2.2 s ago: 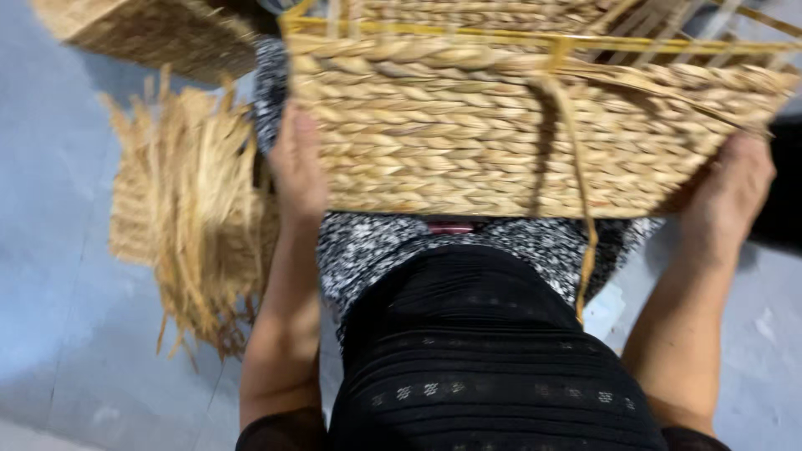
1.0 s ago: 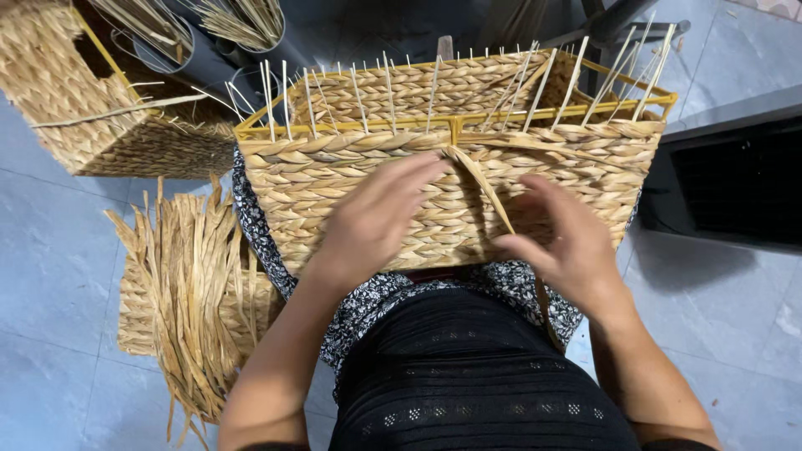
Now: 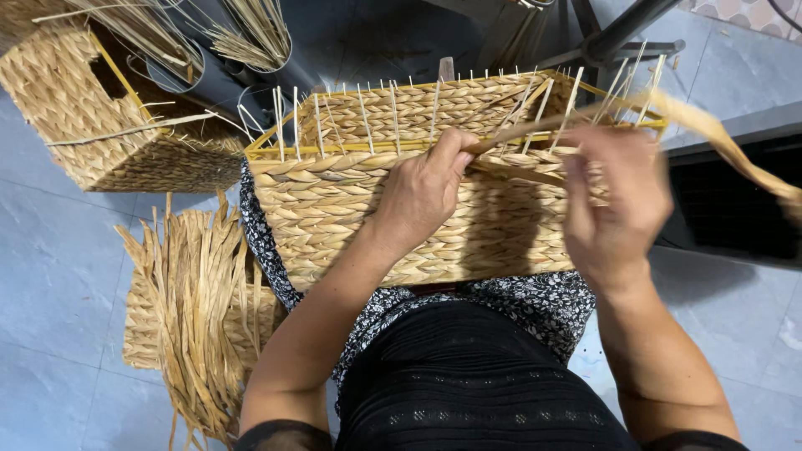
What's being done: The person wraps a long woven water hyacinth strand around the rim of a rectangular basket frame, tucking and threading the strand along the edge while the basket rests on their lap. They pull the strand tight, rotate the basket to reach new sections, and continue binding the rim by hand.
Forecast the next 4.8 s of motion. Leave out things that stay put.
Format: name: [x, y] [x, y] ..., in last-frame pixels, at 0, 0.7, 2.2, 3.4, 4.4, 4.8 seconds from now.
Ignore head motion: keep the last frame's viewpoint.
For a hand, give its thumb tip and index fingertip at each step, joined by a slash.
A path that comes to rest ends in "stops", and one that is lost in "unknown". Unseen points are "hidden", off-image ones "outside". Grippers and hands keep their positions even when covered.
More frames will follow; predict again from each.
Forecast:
rectangular woven basket with yellow frame: [445, 185] [447, 184] [447, 184] [449, 183] [463, 180] [463, 180]
long water hyacinth strand: [645, 103] [566, 156] [536, 161] [547, 156] [602, 141] [602, 141]
left hand: [464, 153]/[467, 146] [483, 152]/[478, 145] [492, 155]/[484, 144] [512, 137]/[514, 131] [223, 225]/[211, 225] [208, 197]/[209, 189]
right hand: [560, 150]/[566, 120] [527, 183]/[525, 157] [528, 165]/[529, 158] [558, 158]/[592, 152] [669, 170]/[666, 170] [622, 166]/[620, 164]

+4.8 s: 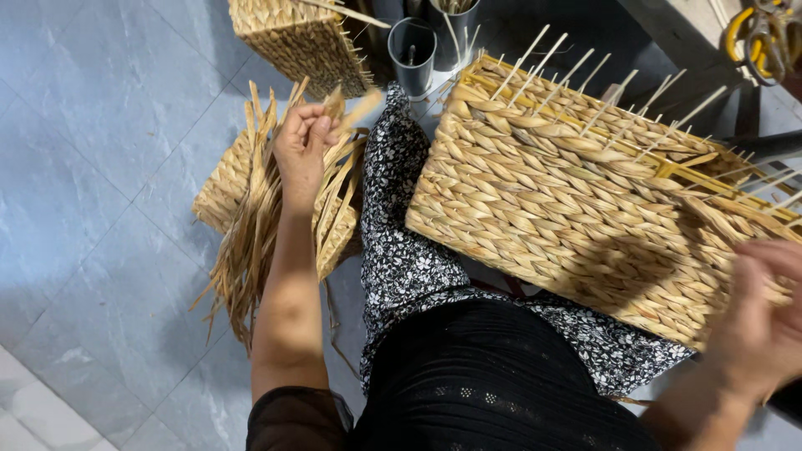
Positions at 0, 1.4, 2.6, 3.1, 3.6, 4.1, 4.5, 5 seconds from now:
rectangular woven basket with yellow frame: [608, 207] [608, 207] [570, 199] [566, 198] [562, 198] [558, 195] [560, 196] [568, 198]
long water hyacinth strand: [729, 232] [729, 232] [654, 250] [704, 306] [653, 244] [788, 240] [743, 223] [694, 245]
pale flat water hyacinth strip: [345, 123] hidden [641, 211] [752, 302] [659, 234] [652, 231] [656, 260] [642, 292]
left hand: [331, 101]/[333, 94] [304, 163]/[304, 143] [602, 215]/[614, 207] [613, 214]/[616, 203] [624, 206]/[631, 198] [628, 196]/[629, 186] [626, 192]/[632, 190] [646, 216]/[665, 210]

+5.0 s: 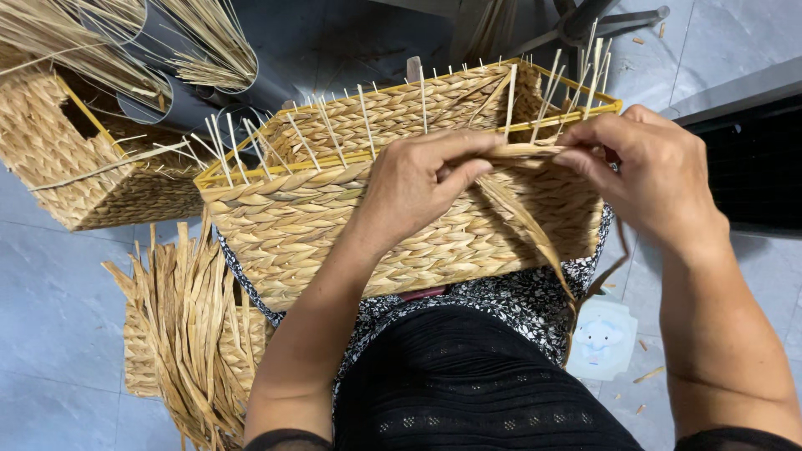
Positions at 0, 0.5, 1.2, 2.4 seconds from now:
long water hyacinth strand: [551, 150] [561, 144] [554, 139] [528, 149]
pale flat water hyacinth strip: [524, 223] [522, 220] [501, 172] [639, 121]
left hand: [484, 159]/[495, 144] [463, 160]/[442, 138] [475, 132]/[463, 128] [486, 140]/[487, 132]
right hand: [556, 154]/[568, 135] [577, 153]/[608, 143] [527, 193]/[523, 167] [523, 157]/[518, 152]

